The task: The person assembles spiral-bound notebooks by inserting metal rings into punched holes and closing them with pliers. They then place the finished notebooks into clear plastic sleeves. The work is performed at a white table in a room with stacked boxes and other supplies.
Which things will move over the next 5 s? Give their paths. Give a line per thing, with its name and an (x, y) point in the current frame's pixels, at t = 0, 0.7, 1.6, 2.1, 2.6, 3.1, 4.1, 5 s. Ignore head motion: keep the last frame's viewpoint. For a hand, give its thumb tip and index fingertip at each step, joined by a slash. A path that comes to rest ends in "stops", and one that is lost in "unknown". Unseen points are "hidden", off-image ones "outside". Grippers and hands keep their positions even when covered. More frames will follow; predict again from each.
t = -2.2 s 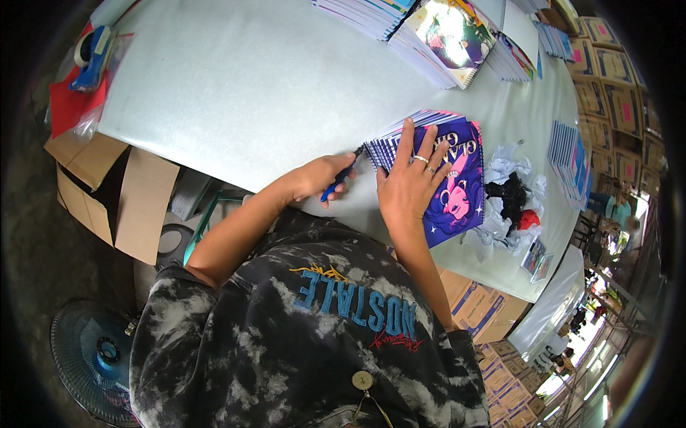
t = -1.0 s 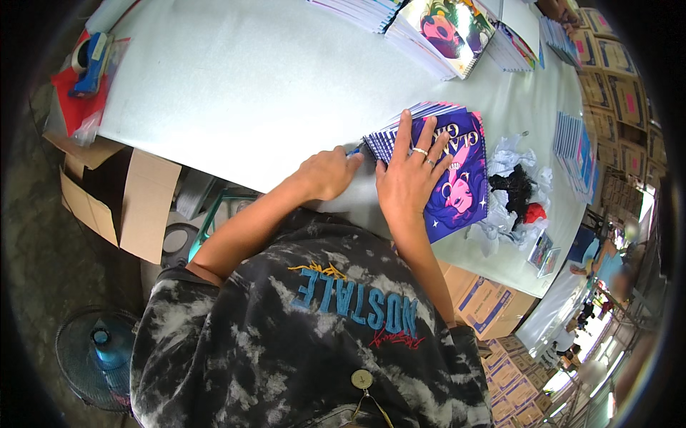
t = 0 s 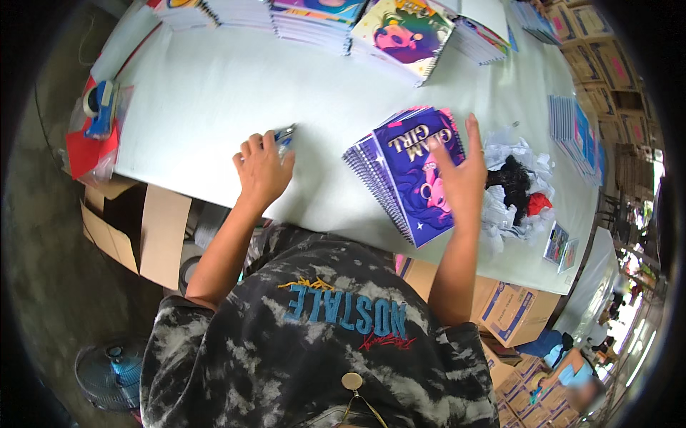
blue-handled pliers: (281, 139) (219, 137) stops
stack of dark purple spiral notebooks: (413, 171) (429, 168) (484, 43) (448, 48) stops
left hand: (300, 155)/(274, 135) (376, 162)/(356, 122) (432, 65)/(411, 31) (294, 205)/(267, 177) (312, 202)/(285, 169) (119, 311)/(111, 310) (116, 404)/(125, 408) (113, 390)/(85, 386)
right hand: (428, 146)/(469, 118) (459, 191)/(440, 168) (473, 79)/(474, 64) (475, 62)/(460, 61) (487, 89)/(478, 87) (251, 133)/(260, 104) (250, 115)/(261, 88) (240, 139)/(247, 111)

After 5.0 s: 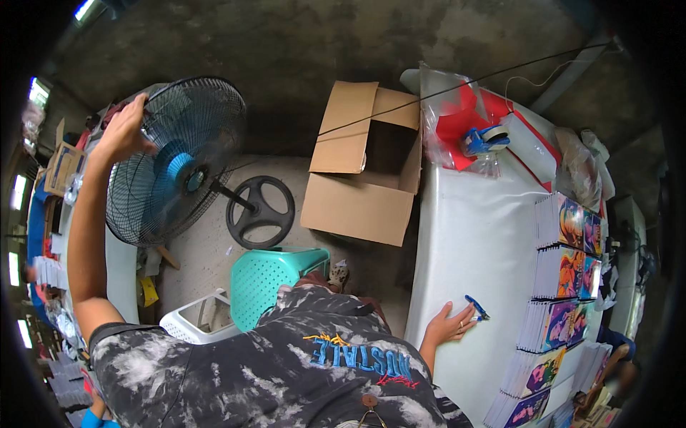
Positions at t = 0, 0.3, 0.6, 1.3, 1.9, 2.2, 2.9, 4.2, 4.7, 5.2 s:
black pedestal fan with blue blades: (177, 163) (161, 173) (157, 165) (140, 182) (140, 182) (140, 182) (140, 182) (140, 182) hidden hidden
blue tape dispenser: (486, 140) (486, 140) (486, 140) (486, 140) (487, 200) (483, 254) (477, 257) stops
creased red sheet: (456, 131) (456, 131) (456, 131) (456, 131) (456, 131) (456, 131) (455, 137) (499, 80) (522, 113) (510, 134)
white wrapped roll: (530, 148) (530, 148) (530, 148) (530, 148) (530, 148) (530, 148) (530, 148) (515, 147) (510, 157) (512, 158)
left hand: (144, 149)/(144, 93) (116, 167)/(112, 127) (157, 119)/(142, 116) (439, 159)/(444, 132) (461, 206)/(463, 184) (454, 247)/(476, 227) (419, 120)/(409, 117) (462, 85)/(456, 87) (496, 105)/(491, 105) (480, 129)/(475, 132)
right hand: (450, 305)/(472, 305) (443, 302)/(464, 300) (441, 307)/(461, 301) (480, 334)/(489, 325) (500, 284)/(511, 279) (532, 212)/(543, 200) (466, 149)/(460, 155) (507, 159)/(532, 134) (503, 177)/(522, 153) (503, 170)/(524, 155)

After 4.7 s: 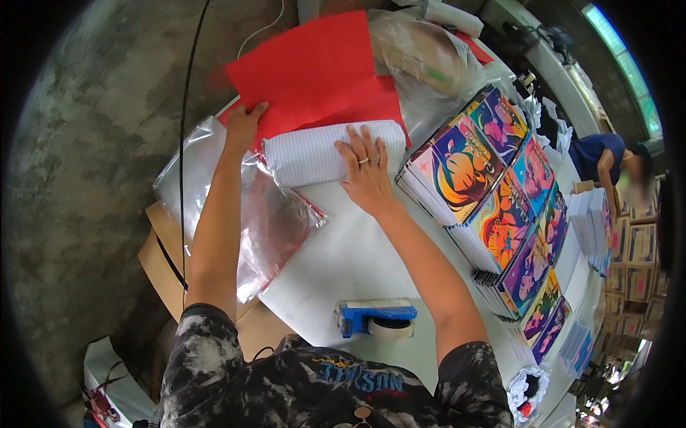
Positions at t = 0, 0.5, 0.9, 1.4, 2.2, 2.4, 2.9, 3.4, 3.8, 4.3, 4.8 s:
blue-handled pliers: (459, 321) (459, 321) (459, 321) (459, 321) (459, 321) (459, 321) (459, 321) (459, 321) (463, 363) (471, 389) (459, 378)
blue tape dispenser: (376, 318) (376, 318) (376, 318) (376, 318) (376, 318) (376, 318) (382, 235) (376, 195) stops
creased red sheet: (305, 75) (319, 99) (328, 90) stops
white wrapped roll: (333, 153) (335, 157) (334, 141) (358, 129) stops
clear plastic sleeves: (247, 209) (247, 209) (247, 209) (247, 209) (243, 225) (239, 234) (260, 286) (277, 319) (387, 423) (474, 384) (480, 426)
left hand: (269, 102)/(266, 103) (283, 131)/(283, 137) (264, 135)/(256, 129) (327, 162)/(293, 150) (226, 241)/(226, 250) (233, 238)/(233, 247) (168, 296)/(169, 273) (193, 319)/(180, 297) (341, 378)/(346, 368) (426, 374)/(421, 359) (460, 373)/(463, 363)
right hand: (345, 179)/(342, 144) (337, 182)/(346, 143) (338, 138)/(348, 112) (311, 291)/(295, 240) outside (352, 361)/(372, 340) (340, 251)/(380, 243) (388, 243)/(408, 221) (449, 359)/(457, 351) (471, 389)/(472, 382) (446, 386)/(453, 376)

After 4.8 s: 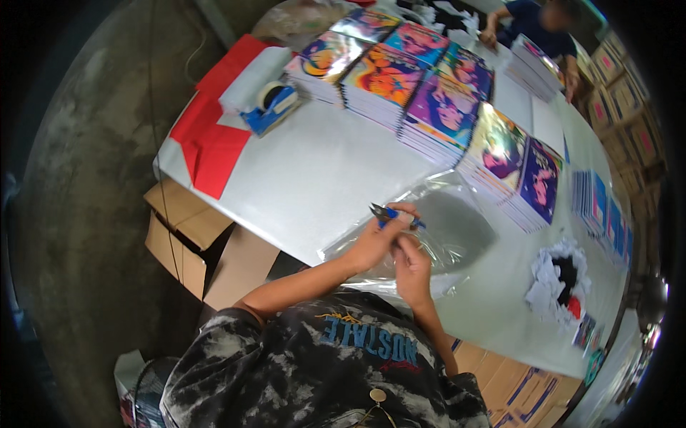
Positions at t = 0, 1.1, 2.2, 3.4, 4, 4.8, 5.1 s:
blue-handled pliers: (394, 216) (220, 136) (205, 155) stops
blue tape dispenser: (271, 108) (271, 108) (224, 142) stops
long red sheet: (210, 150) (199, 128) stops
clear plastic sleeves: (418, 238) (393, 239) (392, 234) (399, 219) (405, 226) stops
left hand: (399, 214)/(407, 210) (228, 134)/(209, 136) (228, 158)/(208, 163) (411, 269)/(412, 231) (415, 247)/(409, 239) (408, 277)/(415, 246) (409, 273)/(412, 240)
right hand: (401, 247)/(401, 229) (439, 275)/(436, 286) (438, 268)/(435, 281) (442, 261)/(425, 242) (423, 247)/(428, 243) (424, 256)/(422, 256) (427, 257)/(420, 256)

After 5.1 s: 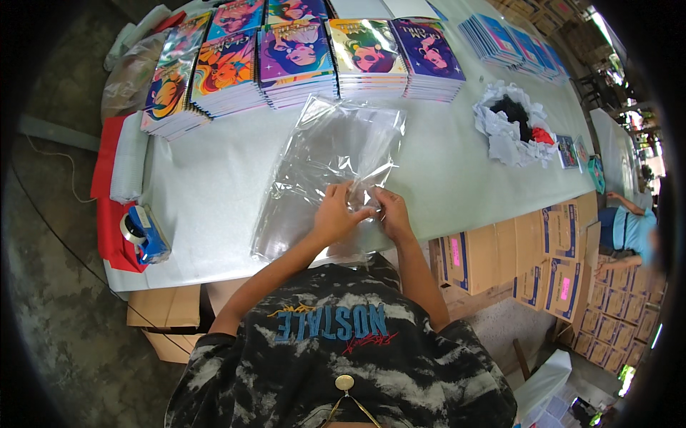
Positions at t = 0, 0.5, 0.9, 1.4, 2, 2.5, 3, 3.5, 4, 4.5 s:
clear plastic sleeves: (329, 174) (328, 178) (321, 187) (298, 192) (291, 191) (286, 190) (287, 199) (296, 196) stops
left hand: (370, 214)/(351, 184) (354, 195)/(350, 193) (242, 187)/(251, 181) (197, 193)/(210, 199) (193, 190)/(190, 193) (219, 186)/(228, 190) (187, 196)/(188, 200) (203, 193)/(203, 196) (306, 173)/(304, 159) (300, 193)/(274, 171)
right hand: (374, 189)/(368, 192) (363, 186)/(369, 195) (411, 180)/(412, 183) (394, 172)/(397, 166) (398, 176)/(399, 166) (264, 196)/(264, 185) (374, 170)/(372, 168) (389, 168)/(393, 159) (409, 163)/(418, 141) (307, 201)/(306, 168)

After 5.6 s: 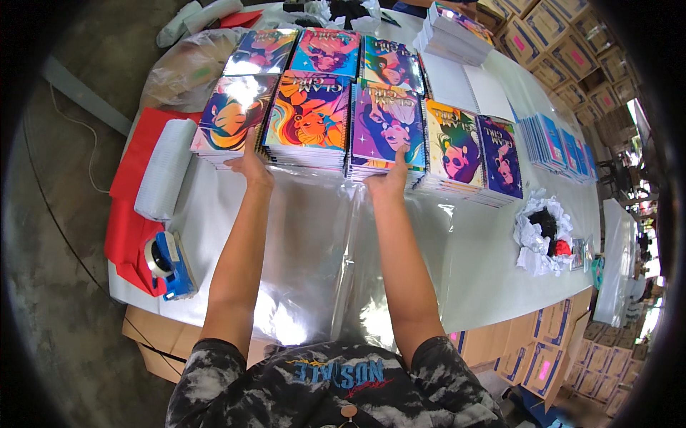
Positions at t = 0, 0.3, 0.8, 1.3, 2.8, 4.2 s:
lilac Glam Girl notebook: (387, 124) (387, 124) (387, 124) (387, 124) (390, 118) (334, 238)
single purple notebook with blue back: hidden hidden hidden hidden (497, 153) (354, 250)
left hand: (243, 133)/(227, 156) (254, 126)/(228, 155) (271, 237)/(245, 228) (246, 231)/(234, 234) (402, 165)/(402, 129) (319, 138)/(316, 114)
right hand: (401, 143)/(383, 146) (398, 136)/(382, 134) (419, 261)/(450, 257) (434, 248)/(462, 236) (504, 168)/(519, 172) (435, 153)/(480, 141)

